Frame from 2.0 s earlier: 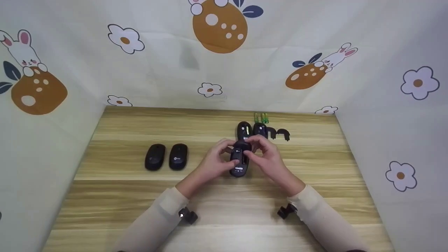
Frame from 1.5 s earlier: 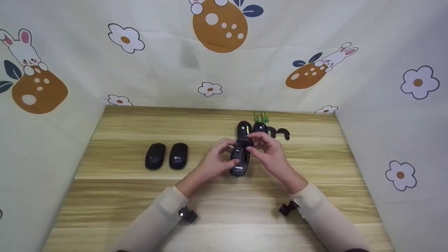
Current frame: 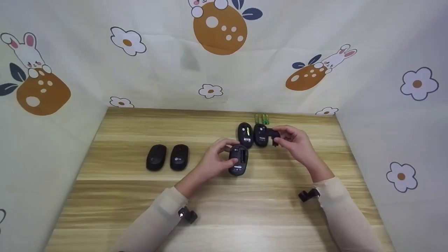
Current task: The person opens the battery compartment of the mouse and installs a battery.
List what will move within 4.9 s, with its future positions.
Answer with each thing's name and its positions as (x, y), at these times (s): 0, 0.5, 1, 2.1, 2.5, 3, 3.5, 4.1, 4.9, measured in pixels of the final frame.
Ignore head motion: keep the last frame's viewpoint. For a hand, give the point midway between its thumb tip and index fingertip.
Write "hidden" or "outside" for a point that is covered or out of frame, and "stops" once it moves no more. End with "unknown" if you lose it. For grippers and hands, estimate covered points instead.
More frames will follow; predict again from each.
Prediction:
black battery cover: (274, 134) (283, 131) (292, 130) (299, 132) (299, 133) (298, 133) (297, 133) (296, 133) hidden
right hand: (271, 137) (282, 133) (291, 131) (298, 133) (297, 134) (297, 135) (296, 135) (297, 134) (279, 122)

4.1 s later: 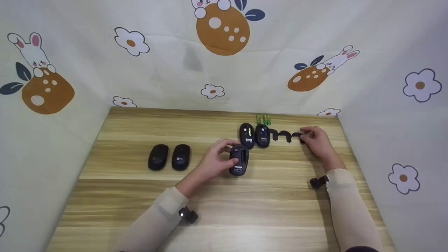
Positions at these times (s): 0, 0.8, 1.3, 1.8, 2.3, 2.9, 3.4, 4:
right hand: (298, 135) (281, 123) (269, 119) (266, 119) (266, 121) (271, 118) (272, 116) (266, 125)

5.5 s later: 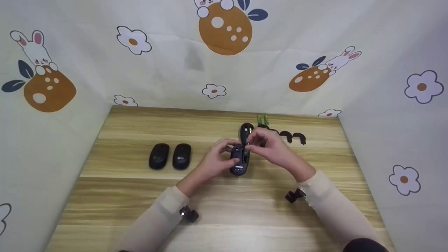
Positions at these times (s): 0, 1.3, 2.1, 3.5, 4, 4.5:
black wireless mouse: (239, 160) (240, 159) (240, 159) (237, 155) (238, 153) (236, 151)
right hand: (244, 148) (240, 150) (240, 151) (236, 158) (236, 155) (234, 153)

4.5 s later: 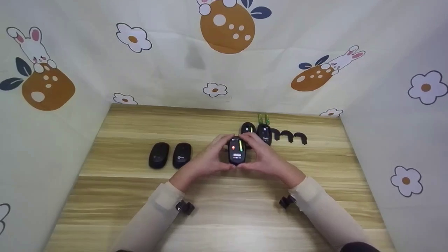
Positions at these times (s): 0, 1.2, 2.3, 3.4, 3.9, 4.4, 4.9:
black wireless mouse: (237, 150) (234, 135) stops
green battery: (241, 146) (237, 131) stops
left hand: (232, 153) (231, 138) (230, 138) (225, 136) (212, 137) (192, 146) (180, 152)
right hand: (235, 153) (232, 138) (230, 138) (230, 137) (220, 144) (201, 152) (188, 156)

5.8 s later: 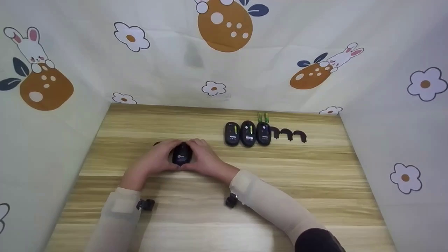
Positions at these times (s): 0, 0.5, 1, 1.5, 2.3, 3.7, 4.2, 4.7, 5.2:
black wireless mouse: (182, 154) (189, 154) (200, 156) (212, 160) (228, 159) (238, 154) stops
left hand: (181, 157) (187, 156) (197, 158) (209, 162) (224, 159) (235, 157) (235, 155) (236, 152) (235, 148)
right hand: (180, 157) (187, 157) (198, 159) (210, 161) (228, 159) (238, 155) (237, 154) stops

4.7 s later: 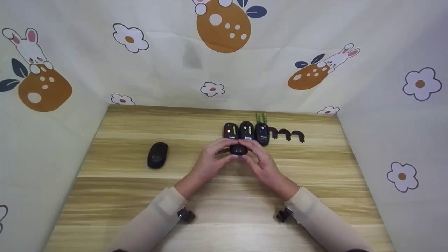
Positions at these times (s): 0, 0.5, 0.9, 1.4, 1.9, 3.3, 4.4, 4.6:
black wireless mouse: (238, 149) (238, 152) (237, 154) (238, 157) (238, 157) (239, 158) (240, 163) (240, 163)
black battery cover: hidden hidden (238, 147) (238, 147) (239, 148) (242, 146) (257, 139) (262, 137)
right hand: (238, 151) (238, 151) (236, 152) (237, 153) (237, 154) (239, 150) (253, 141) (259, 140)

